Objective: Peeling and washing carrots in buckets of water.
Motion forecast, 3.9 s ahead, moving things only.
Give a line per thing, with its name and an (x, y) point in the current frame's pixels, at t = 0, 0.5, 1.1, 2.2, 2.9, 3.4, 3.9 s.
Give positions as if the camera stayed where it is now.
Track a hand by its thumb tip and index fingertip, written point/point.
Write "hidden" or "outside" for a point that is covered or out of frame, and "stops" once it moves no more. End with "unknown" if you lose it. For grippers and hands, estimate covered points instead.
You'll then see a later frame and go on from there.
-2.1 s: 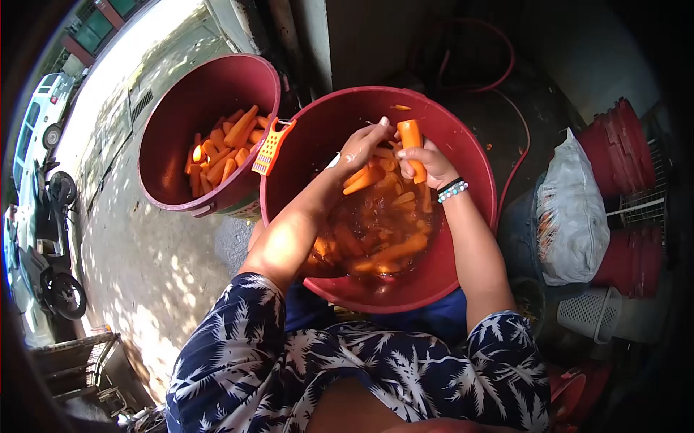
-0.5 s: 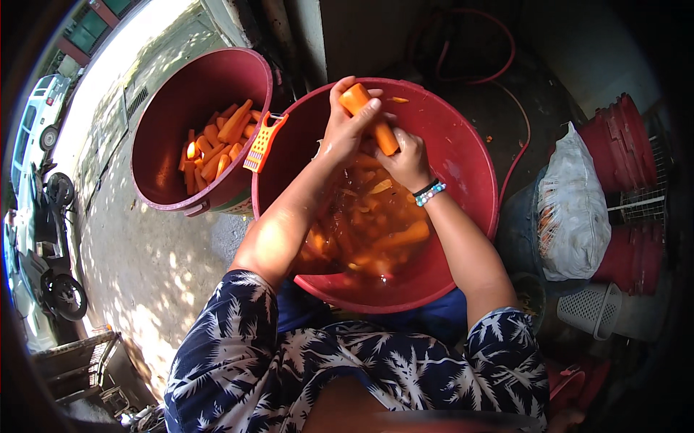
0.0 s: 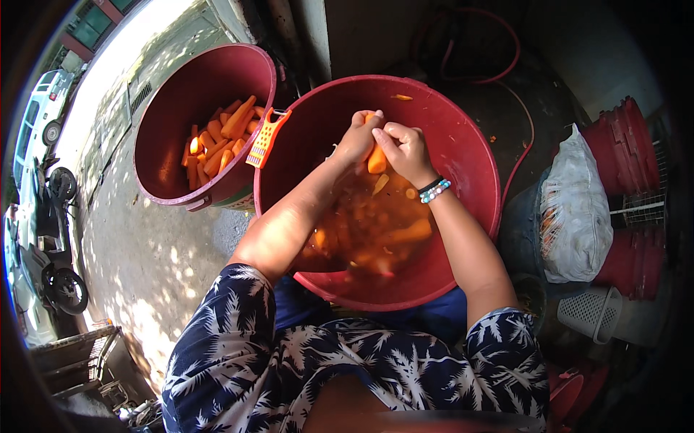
peeled carrot: (376, 146) (191, 95) hidden hidden hidden hidden hidden
tapered peeled carrot: hidden hidden hidden (422, 130) (423, 137) (422, 137) (401, 123)
left hand: (377, 109)/(380, 113) (250, 32)/(230, 19) (360, 188)/(351, 175) (405, 155)/(398, 142) (381, 130)/(396, 112) (384, 125)/(394, 111) (407, 167)/(400, 152)
right hand: (378, 132)/(386, 141) (413, 112)/(426, 127) (411, 111)/(421, 119) (427, 100)/(425, 111) (408, 116)/(417, 116) (409, 110)/(416, 117) (380, 132)/(395, 109)

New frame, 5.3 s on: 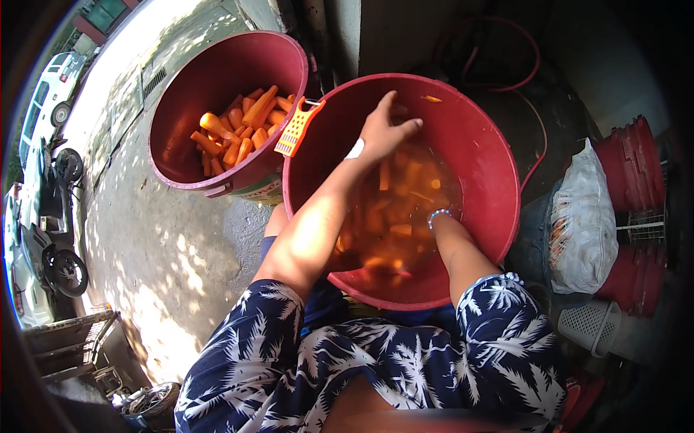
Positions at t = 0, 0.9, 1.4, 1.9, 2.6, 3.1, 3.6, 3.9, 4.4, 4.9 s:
large peeled carrot: hidden (390, 143) (394, 145) (385, 144) (384, 139) (395, 143) (390, 128) (388, 133) (379, 134) (380, 114)
left hand: (416, 122)/(394, 92) (398, 111)/(385, 108) (406, 109)/(394, 107) (395, 95)/(385, 88) (368, 83)/(372, 96) (419, 124)/(412, 118) (417, 120)/(414, 120) (418, 127)/(412, 125) (436, 145)/(417, 108) (412, 112)/(438, 102)
right hand: (398, 219)/(397, 204) (385, 181)/(403, 122) (393, 151)/(393, 142) (388, 163)/(390, 143) (402, 163)/(413, 142) (395, 169)/(396, 143) (411, 153)/(421, 132) (415, 155)/(423, 133) (415, 148)/(424, 113) (456, 118)/(445, 116)

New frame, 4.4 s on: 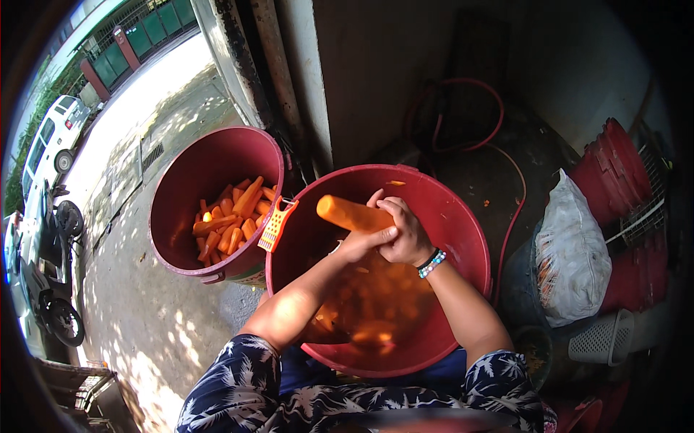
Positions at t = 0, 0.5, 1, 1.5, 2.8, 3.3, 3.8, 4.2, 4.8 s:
large peeled carrot: (358, 216) (356, 198) (203, 169) (216, 228) stops
left hand: (396, 231)/(381, 195) (368, 206)/(395, 189) (237, 157)/(237, 149) (372, 249)/(366, 240) (383, 282)/(377, 268) (389, 283)/(390, 266) (388, 279)/(388, 260) (387, 288)/(397, 279) (373, 251)/(386, 262)
right hand: (380, 234)/(381, 203) (412, 201)/(403, 201) (395, 231)/(396, 228) (384, 267)/(397, 256) (382, 241)/(387, 237) (384, 236)/(372, 225) (372, 245)/(371, 223) (379, 271)/(382, 228) (429, 241)/(417, 252)

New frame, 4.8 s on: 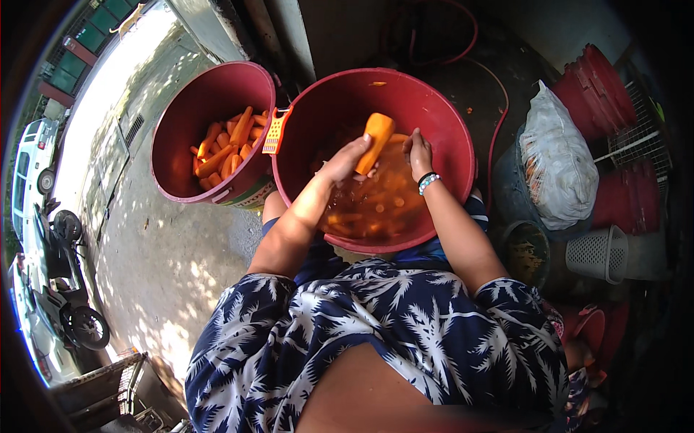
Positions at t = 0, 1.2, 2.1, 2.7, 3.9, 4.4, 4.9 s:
short peeled carrot: hidden hidden (369, 139) (360, 121) (368, 123) (374, 136) (373, 138)
left hand: (365, 133)/(378, 145) (354, 163)/(346, 155) (362, 133)/(353, 132) (366, 135)/(370, 121) (370, 138)/(363, 118) (371, 143)/(376, 135) (372, 144)/(373, 135)
right hand: (414, 130)/(405, 142) (382, 167)/(387, 155) (362, 145)/(357, 150) (357, 121)/(359, 100) (369, 106)/(367, 106) stops

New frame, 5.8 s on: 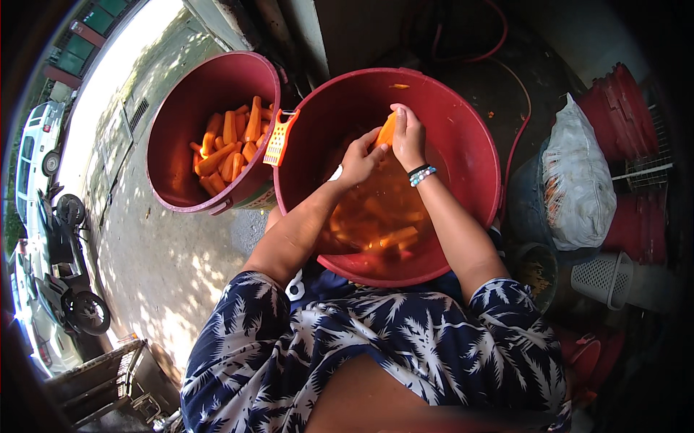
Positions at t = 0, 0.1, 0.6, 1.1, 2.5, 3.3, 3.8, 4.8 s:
short peeled carrot: (386, 133) (381, 132) (387, 127) (399, 139) (183, 134) (202, 128) stops
thin peeled carrot: hidden hidden hidden hidden hidden (406, 146) (423, 153) (371, 171)
left hand: (389, 148)/(387, 130) (383, 143)/(380, 128) (381, 144)/(382, 133) (390, 161)/(382, 139) (322, 97)/(299, 87) (359, 131)/(349, 139) (370, 125)/(360, 110) (379, 137)/(382, 127)
right hand: (401, 109)/(392, 106) (396, 111)/(388, 107) (382, 120)/(390, 105) (423, 103)/(408, 112) (394, 211)/(397, 206) (394, 151)/(398, 151) (410, 163)/(401, 158) (369, 113)/(365, 131)

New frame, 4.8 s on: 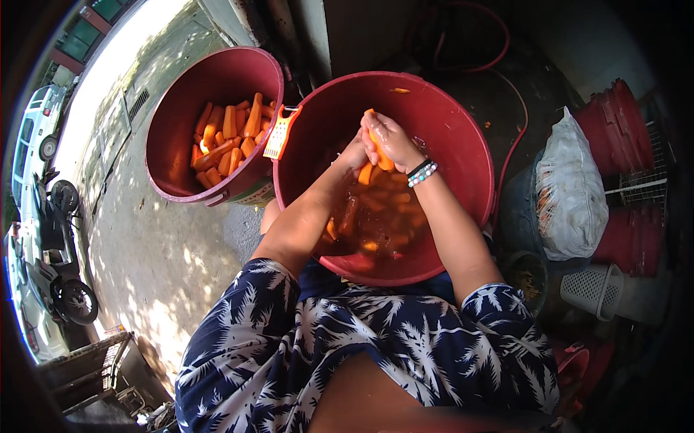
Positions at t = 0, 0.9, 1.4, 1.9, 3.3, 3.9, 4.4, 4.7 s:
long peeled carrot: (378, 143) (399, 148) (350, 136) (359, 165) hidden hidden hidden hidden
thin peeled carrot: (367, 171) (356, 192) (323, 108) (354, 114) hidden hidden hidden hidden
left hand: (376, 139)/(380, 129) (403, 166)/(396, 163) (318, 107)/(341, 116) (354, 132)/(368, 137) (382, 135)/(369, 118) (359, 115)/(369, 123) (351, 110)/(360, 117) (362, 106)/(364, 116)
right hand: (369, 114)/(364, 131) (417, 108)/(409, 125) (349, 172)/(353, 175) (345, 200)/(352, 196) (382, 147)/(369, 139) (350, 155)/(364, 125) (374, 129)/(359, 132) (362, 150)/(369, 122)

